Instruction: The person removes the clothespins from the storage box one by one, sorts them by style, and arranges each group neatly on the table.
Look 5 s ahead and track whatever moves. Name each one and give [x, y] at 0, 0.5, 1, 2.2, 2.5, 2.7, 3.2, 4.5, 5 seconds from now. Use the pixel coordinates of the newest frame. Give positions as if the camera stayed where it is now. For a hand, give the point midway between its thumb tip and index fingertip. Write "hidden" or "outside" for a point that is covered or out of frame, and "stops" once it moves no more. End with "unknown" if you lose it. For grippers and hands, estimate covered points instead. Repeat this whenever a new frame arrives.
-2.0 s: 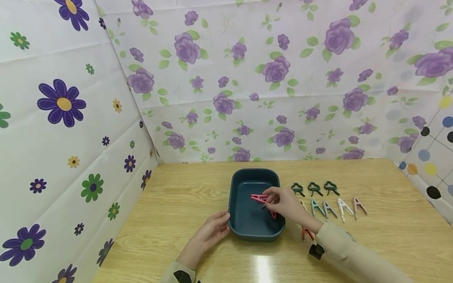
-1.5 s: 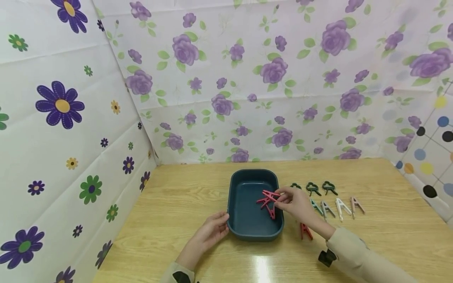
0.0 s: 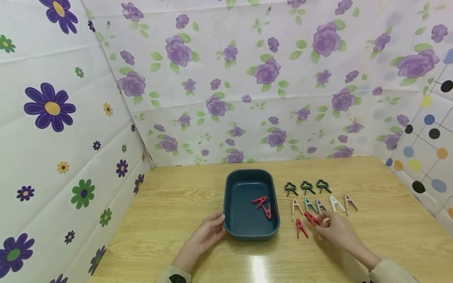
red clothespin: [312, 219] [317, 230] [317, 231] stops
red clothespin: [260, 202] [260, 202] [260, 202] [260, 202] [260, 202] [260, 202] [260, 202] [249, 201] [246, 203]
right hand: [310, 224] [316, 236] [313, 236] [273, 198] [267, 194] [263, 194] [255, 195] [239, 199] [243, 201]

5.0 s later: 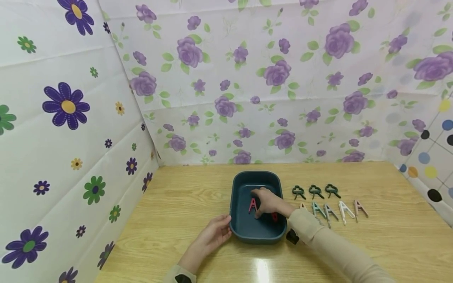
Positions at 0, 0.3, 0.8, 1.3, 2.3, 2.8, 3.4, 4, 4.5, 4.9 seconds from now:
red clothespin: [253, 205] [253, 205] [255, 208] [256, 212] [257, 205] [266, 205] [276, 206] [291, 207] [304, 214] [312, 217]
right hand: [249, 203] [249, 205] [252, 208] [252, 209] [252, 204] [261, 204] [271, 204] [284, 206] [297, 211] [305, 215]

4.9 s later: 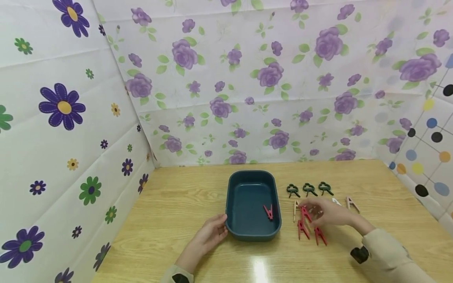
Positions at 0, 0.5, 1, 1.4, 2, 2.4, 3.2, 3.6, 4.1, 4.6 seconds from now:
red clothespin: [306, 214] [315, 217] [324, 217] [333, 232] [336, 234] stops
right hand: [299, 212] [307, 215] [316, 216] [326, 229] [327, 231] [318, 222] [288, 197] [273, 192] [260, 204] [258, 211]

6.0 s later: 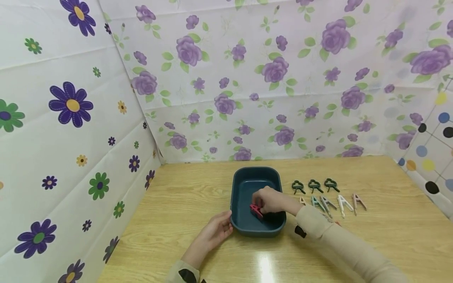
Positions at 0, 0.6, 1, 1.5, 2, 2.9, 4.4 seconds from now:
red clothespin: [256, 211] [269, 199] [291, 198] [316, 200] [341, 213] [355, 228] [355, 227]
right hand: [254, 207] [267, 196] [288, 193] [312, 197] [337, 209] [349, 222] [299, 223]

